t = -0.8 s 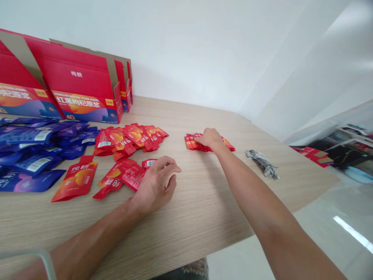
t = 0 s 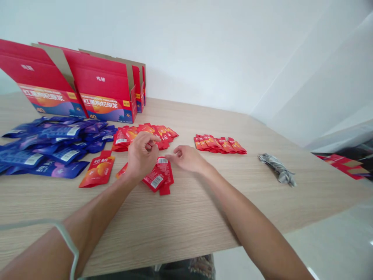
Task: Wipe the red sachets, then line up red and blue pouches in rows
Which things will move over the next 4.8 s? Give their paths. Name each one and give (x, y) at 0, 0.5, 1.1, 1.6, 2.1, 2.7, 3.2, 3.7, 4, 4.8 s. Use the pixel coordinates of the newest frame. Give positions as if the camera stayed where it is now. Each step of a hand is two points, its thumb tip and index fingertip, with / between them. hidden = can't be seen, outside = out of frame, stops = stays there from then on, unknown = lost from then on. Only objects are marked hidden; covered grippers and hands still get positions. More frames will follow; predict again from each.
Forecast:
red sachet: (166, 172) (168, 173) (150, 147) (158, 149) (160, 151) (208, 135) (221, 140) (219, 142) hidden hidden
row of overlapping red sachets: (219, 145) (219, 145) (219, 145) (219, 145) (219, 145) (219, 145) (219, 145) (219, 145) (219, 145) (235, 143)
left hand: (154, 145)/(161, 143) (155, 151)/(159, 148) (154, 137)/(163, 137) (160, 140)/(166, 137) (153, 134)/(165, 134) (193, 184)/(196, 160) (199, 212)/(219, 196) (200, 212)/(219, 197) (197, 211)/(216, 197) (215, 152)/(206, 131)
right hand: (167, 156)/(175, 155) (164, 157)/(170, 159) (166, 157)/(161, 161) (153, 163)/(164, 154) (155, 161)/(161, 151) (204, 139)/(210, 137) (217, 141)/(225, 139) (216, 142)/(223, 139) (219, 137)/(228, 138) (225, 155)/(246, 136)

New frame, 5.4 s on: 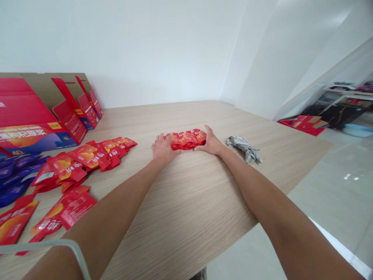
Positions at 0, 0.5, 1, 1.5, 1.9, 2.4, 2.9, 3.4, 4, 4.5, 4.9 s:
right hand: (193, 150)/(204, 124) (193, 149)/(203, 123) (193, 149)/(202, 123) (195, 147)/(206, 122) (195, 147)/(204, 123) (193, 147)/(202, 124) (192, 148)/(203, 124) (196, 145)/(205, 124) (198, 144)/(204, 126) (206, 143)/(209, 127) (206, 142)/(211, 128)

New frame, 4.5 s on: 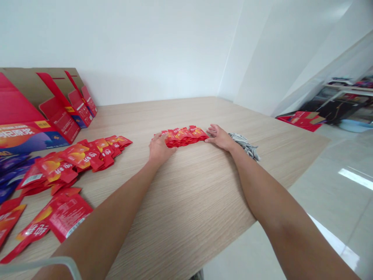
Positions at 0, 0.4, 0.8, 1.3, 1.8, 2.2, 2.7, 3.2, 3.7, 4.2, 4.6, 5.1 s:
red sachet: (70, 218) (70, 218) (70, 218) (70, 218) (70, 218) (70, 218) (70, 218) (59, 227) (69, 212) (78, 210) (181, 127) (192, 131)
left hand: (176, 148)/(168, 135) (174, 147)/(169, 137) (175, 147)/(170, 137) (176, 146)/(170, 137) (175, 147)/(171, 138) (174, 149)/(173, 138) (101, 187)/(108, 175) (23, 178)/(33, 170) (59, 176)/(79, 177) (63, 183)/(94, 172) (130, 237)/(137, 200) (130, 231)/(138, 202)
right hand: (203, 141)/(207, 124) (204, 140)/(208, 125) (204, 140)/(208, 125) (204, 140)/(204, 127) (203, 141)/(201, 128) (206, 140)/(207, 126) (209, 141)/(212, 128) (51, 251)/(63, 214) (52, 204)/(78, 189) (76, 229)/(84, 209) (178, 133)/(184, 130) (189, 131)/(195, 130)

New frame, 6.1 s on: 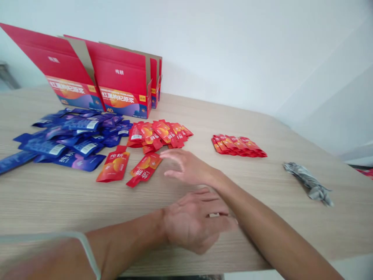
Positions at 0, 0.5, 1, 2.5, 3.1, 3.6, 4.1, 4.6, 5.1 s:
red sachet: (145, 169) (145, 175) (169, 176) (238, 140) hidden hidden hidden hidden hidden
red sachet: (114, 166) (114, 166) (114, 166) (114, 166) (114, 166) (113, 150) (147, 172) (251, 137) (246, 142)
left hand: (217, 227)/(234, 231) (207, 207)/(239, 203) (211, 209)/(243, 205) (213, 211)/(235, 208) (217, 223)/(227, 221) unknown
right hand: (167, 170)/(158, 158) (150, 182)/(139, 166) (175, 176)/(173, 173) (238, 137)/(245, 140) (179, 138)/(180, 134) (83, 179)/(111, 156) (151, 186)/(154, 166) (250, 139)/(255, 139) (242, 141)/(252, 142)

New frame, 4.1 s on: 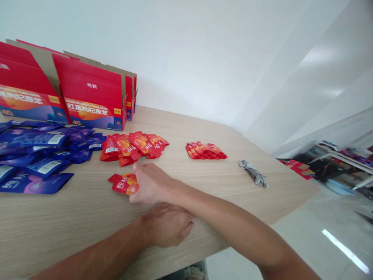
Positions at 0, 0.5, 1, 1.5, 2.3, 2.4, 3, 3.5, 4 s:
red sachet: (126, 184) (215, 144) (213, 148) (207, 145) (198, 140) (198, 140) (203, 142) (200, 168) (203, 172)
right hand: (131, 198)/(133, 177) (214, 146)/(218, 145) (210, 148)/(217, 148) unknown

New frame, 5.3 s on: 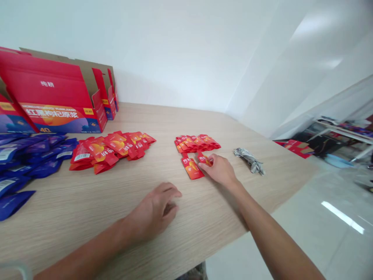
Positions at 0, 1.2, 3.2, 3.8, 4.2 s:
red sachet: hidden hidden (142, 185) (198, 151) (213, 159)
left hand: (173, 206)/(183, 200) (193, 176)/(193, 165) (203, 221)/(208, 199) (201, 222)/(203, 205) (203, 206)/(201, 184)
right hand: (200, 164)/(208, 162) (209, 172)/(205, 165) (130, 185)/(145, 164) (187, 156)/(191, 150) (209, 160)/(214, 158)

